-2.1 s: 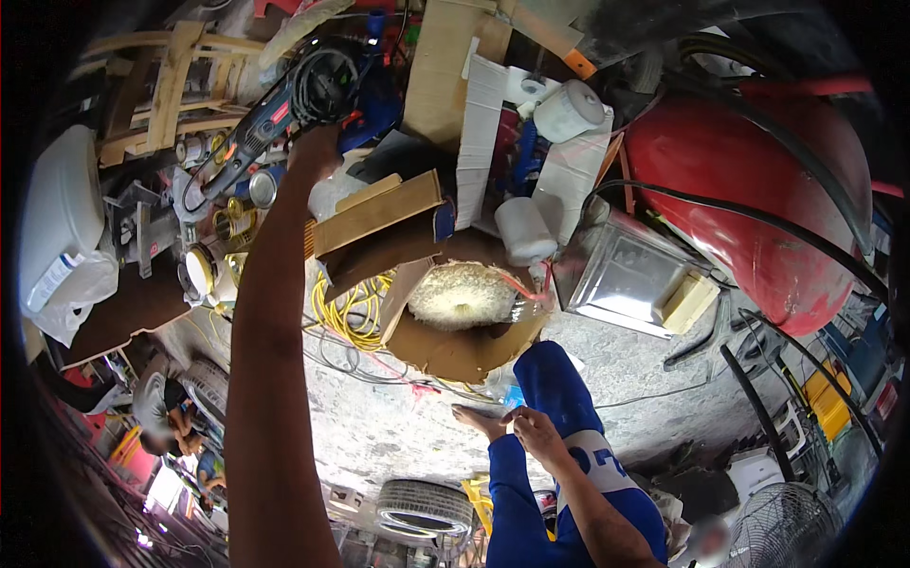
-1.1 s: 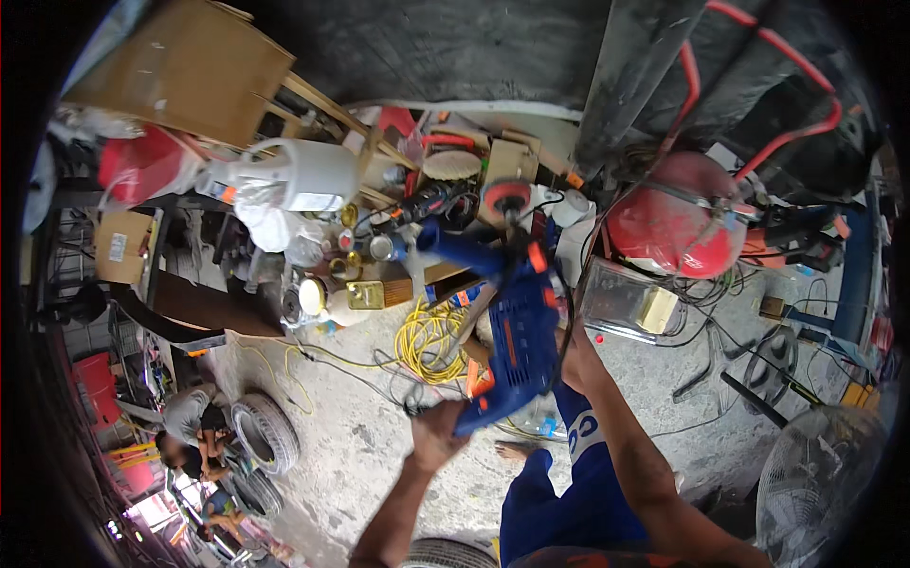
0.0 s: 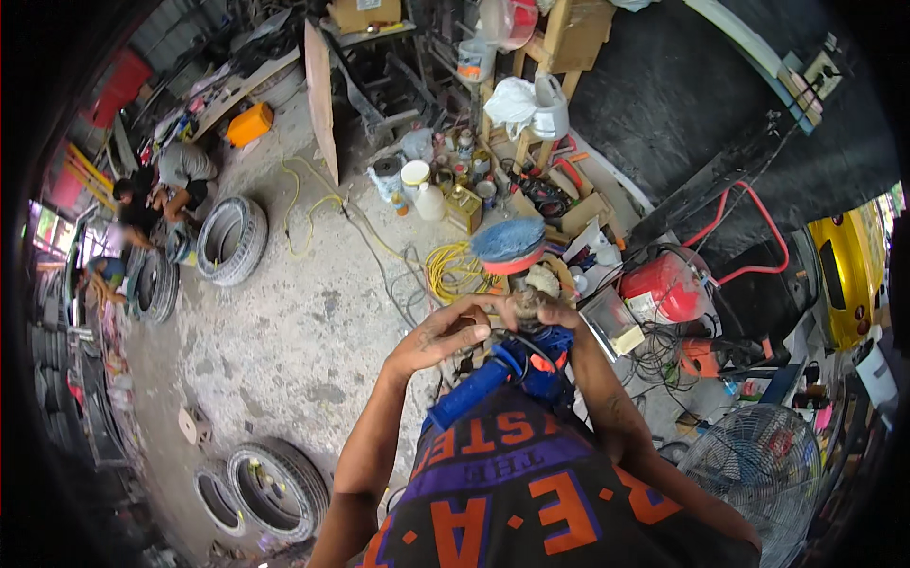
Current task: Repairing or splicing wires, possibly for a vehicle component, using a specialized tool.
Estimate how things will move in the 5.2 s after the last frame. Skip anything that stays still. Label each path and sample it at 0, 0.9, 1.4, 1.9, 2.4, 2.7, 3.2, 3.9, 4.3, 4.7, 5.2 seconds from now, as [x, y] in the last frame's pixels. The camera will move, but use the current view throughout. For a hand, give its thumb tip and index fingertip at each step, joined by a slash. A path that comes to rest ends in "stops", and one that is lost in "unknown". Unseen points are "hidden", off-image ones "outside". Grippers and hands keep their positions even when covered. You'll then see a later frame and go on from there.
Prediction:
blue electric drill with polishing pad: [532, 364] [584, 340] [580, 354] [573, 366] [590, 370] [582, 374] [594, 376] [511, 429] [468, 414] [477, 461] [417, 537]
pink plastic twine: [433, 341] [433, 341] [433, 341] [433, 341] [433, 341] [433, 341] [433, 341] [433, 341] [433, 341] [434, 340] [355, 302]
metal drill chuck key: hidden [448, 385] [442, 388] [437, 391] [431, 395] [426, 363] [439, 365] [401, 405] [432, 390] [471, 430] [448, 449]
left hand: [487, 338]/[495, 309] [417, 376]/[419, 362] [461, 401]/[438, 388] [456, 382]/[450, 379] [436, 398]/[439, 392] [435, 371]/[434, 364] [442, 371]/[448, 365] [353, 380]/[369, 375] [409, 363]/[408, 359] [440, 333]/[437, 334] [347, 319]/[353, 317]
right hand: [542, 307]/[511, 320] [642, 255]/[611, 275] [595, 257]/[575, 264] [582, 356]/[576, 340] [599, 383]/[598, 367] [569, 302]/[541, 323] [527, 368]/[517, 366] [460, 434]/[444, 408] [447, 414]/[445, 404] [469, 458]/[474, 448] [417, 508]/[432, 485]

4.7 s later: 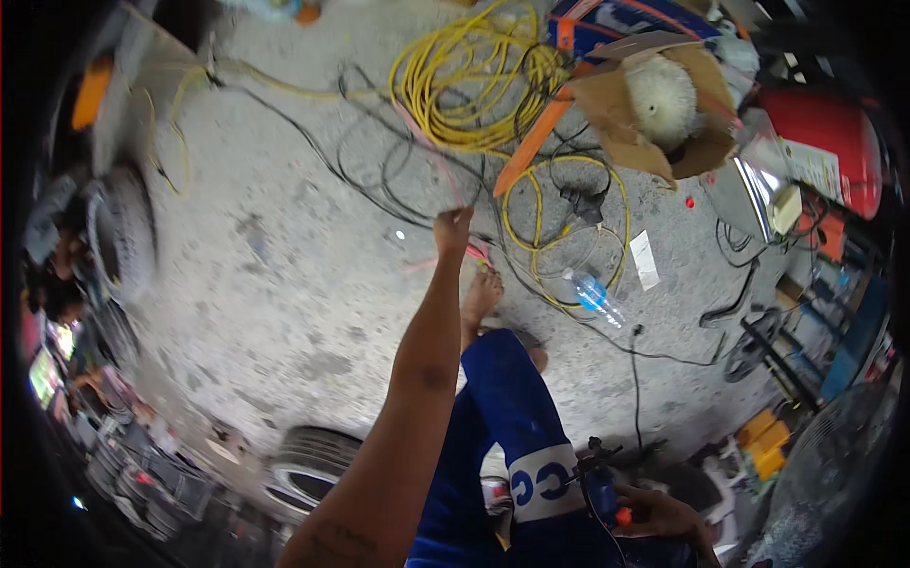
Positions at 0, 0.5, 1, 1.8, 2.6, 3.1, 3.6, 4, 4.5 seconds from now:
blue electric drill with polishing pad: [626, 528] outside outside outside [767, 539] [774, 528] [773, 523] [760, 521] [751, 516]
pink plastic twine: [471, 247] [235, 426] [545, 555] hidden hidden hidden hidden [781, 459] [753, 479]
metal drill chuck key: [599, 452] [587, 546] outside [759, 563] [791, 523] [792, 513] [783, 508] [752, 513] [737, 510]
left hand: [471, 218]/[466, 219] [268, 379]/[275, 370] [539, 508]/[548, 500] [678, 453]/[675, 441] [753, 441]/[752, 434] [757, 436]/[755, 431] [767, 437]/[765, 434] [756, 467]/[752, 462] [735, 483]/[735, 480]
right hand: [616, 533]/[609, 484] outside outside outside/[748, 557] [778, 535]/[784, 517] [783, 524]/[785, 508] [780, 518]/[780, 506] [761, 517]/[758, 508] [750, 514]/[746, 505]

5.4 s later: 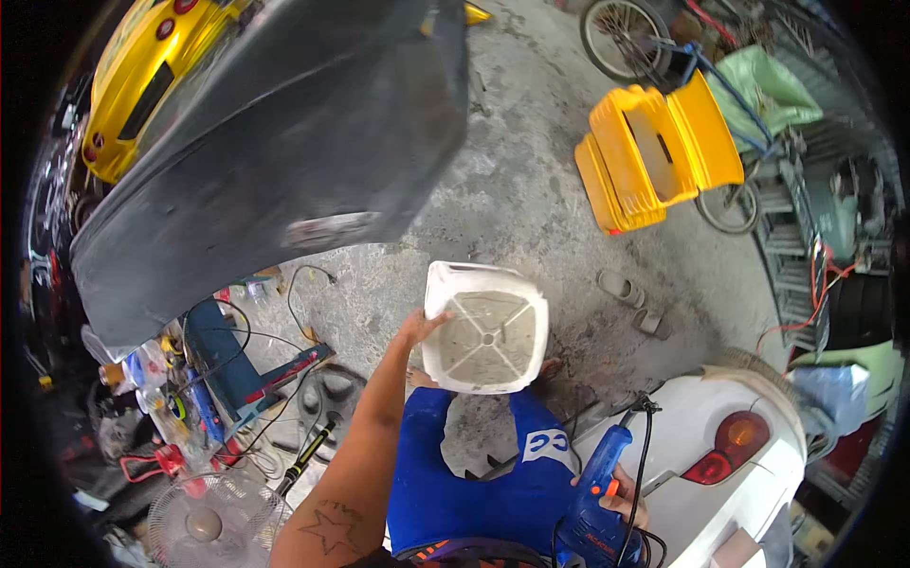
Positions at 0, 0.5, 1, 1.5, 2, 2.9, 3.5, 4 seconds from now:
blue electric drill with polishing pad: [594, 523] [569, 434] [556, 291] [563, 303] [575, 304] [528, 315] [532, 323] [522, 315]
pink plastic twine: [488, 338] [412, 348] hidden hidden hidden hidden hidden [414, 282]
white plastic stool: [485, 331] [493, 339] [458, 308] hidden hidden [436, 318] stops
metal drill chuck key: [647, 405] [518, 274] [475, 242] [439, 290] [453, 271] [436, 254] [438, 255] [435, 247]
left hand: [447, 314]/[434, 320] [469, 342]/[451, 346] [454, 309]/[454, 315] [419, 302]/[431, 299] [435, 308]/[446, 291] [437, 272]/[444, 268] [438, 267]/[449, 260] [432, 269]/[416, 255]
right hand: [600, 500]/[593, 459] [554, 406]/[544, 368] [561, 300]/[542, 288] [521, 316]/[486, 296] [526, 314]/[499, 284] [449, 271]/[437, 234] [455, 250]/[431, 234] [448, 240]/[433, 226]

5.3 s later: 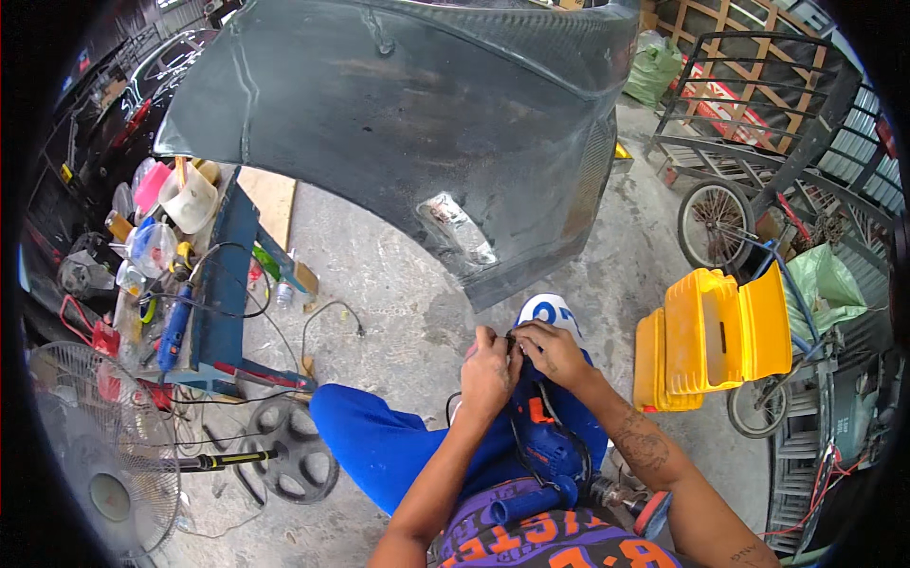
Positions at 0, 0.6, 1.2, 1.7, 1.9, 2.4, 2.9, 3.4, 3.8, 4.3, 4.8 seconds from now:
pink plastic twine: hidden hidden [455, 373] [491, 319] [489, 313] [503, 304] [489, 326] [452, 325] [476, 315] [486, 332] [478, 338]
metal drill chuck key: [512, 338] [502, 336] [495, 337] [494, 341] [495, 335] [490, 339] [475, 336] [460, 332] [458, 337] hidden hidden
left hand: [517, 348]/[505, 346] [495, 341]/[494, 348] [483, 337]/[478, 346] [491, 350]/[484, 349] [484, 350]/[481, 351] [494, 367]/[493, 347] [476, 345]/[486, 340] [465, 328]/[460, 338] [461, 334]/[453, 344] [466, 356]/[460, 354] [462, 354]/[467, 341]
right hand: [521, 339]/[517, 331] [514, 333]/[515, 331] [502, 330]/[503, 330] [501, 336]/[499, 336] [502, 329]/[500, 330] [498, 343]/[488, 331] [498, 341]/[488, 328] [498, 343]/[488, 332] [495, 338]/[489, 337] [493, 335]/[487, 341] [488, 342]/[483, 330]

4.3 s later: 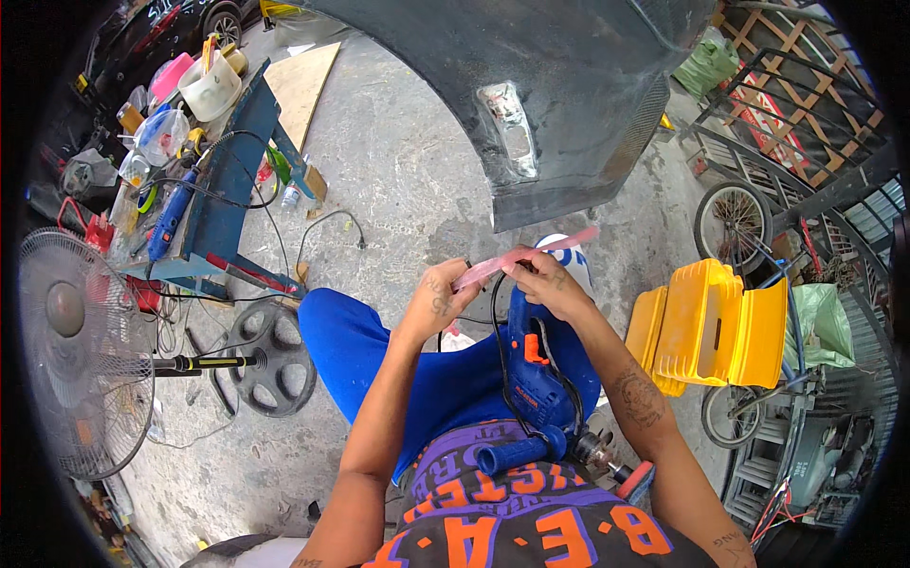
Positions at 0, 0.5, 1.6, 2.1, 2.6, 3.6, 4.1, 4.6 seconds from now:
pink plastic twine: [500, 261] [493, 264] [407, 269] [408, 325] [424, 366] [393, 315] [363, 336] [365, 334]
metal drill chuck key: hidden hidden [408, 288] [420, 354] [430, 418] stops
left hand: [475, 281]/[469, 278] [474, 277]/[482, 264] [407, 275]/[421, 282] [416, 335]/[431, 346] [418, 417]/[414, 425] [299, 351]/[303, 363] [261, 368]/[272, 372] [336, 390]/[345, 392]
right hand: [507, 265]/[499, 271] [501, 271]/[498, 258] [490, 294]/[492, 274] [465, 343]/[463, 336] [477, 411]/[477, 405] [508, 266]/[480, 271] [539, 256]/[513, 251] [448, 357]/[443, 339]

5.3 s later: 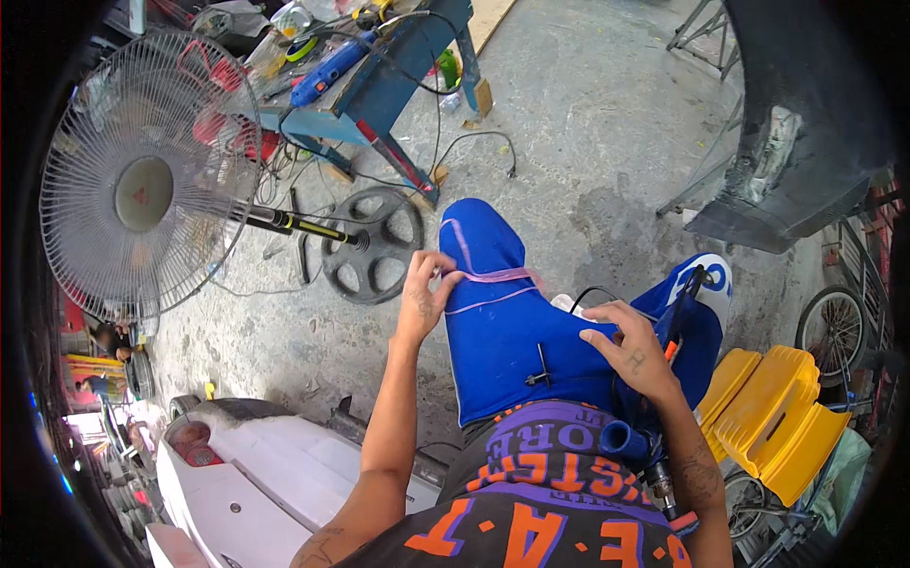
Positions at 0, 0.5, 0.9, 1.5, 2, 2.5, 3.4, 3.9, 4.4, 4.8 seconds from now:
pink plastic twine: [491, 275] [541, 306] [602, 302] [573, 298] [600, 295] [608, 290] [621, 297] [591, 299] [551, 308] [518, 273]
left hand: [459, 275]/[451, 261] [563, 319]/[561, 312] [634, 313]/[633, 307] [516, 309]/[516, 291] [585, 305]/[592, 299] [451, 264]/[440, 284] [318, 281]/[309, 291] [426, 290]/[426, 259] [489, 290]/[487, 304] [407, 239]/[406, 253]
right hand: [586, 334]/[590, 314] [562, 339]/[575, 281] [599, 312]/[595, 297] [638, 285]/[611, 285] [576, 325]/[569, 310] [662, 288]/[653, 316] [636, 287]/[630, 312] [602, 323]/[581, 338] [606, 335]/[594, 352] [618, 309]/[610, 316]

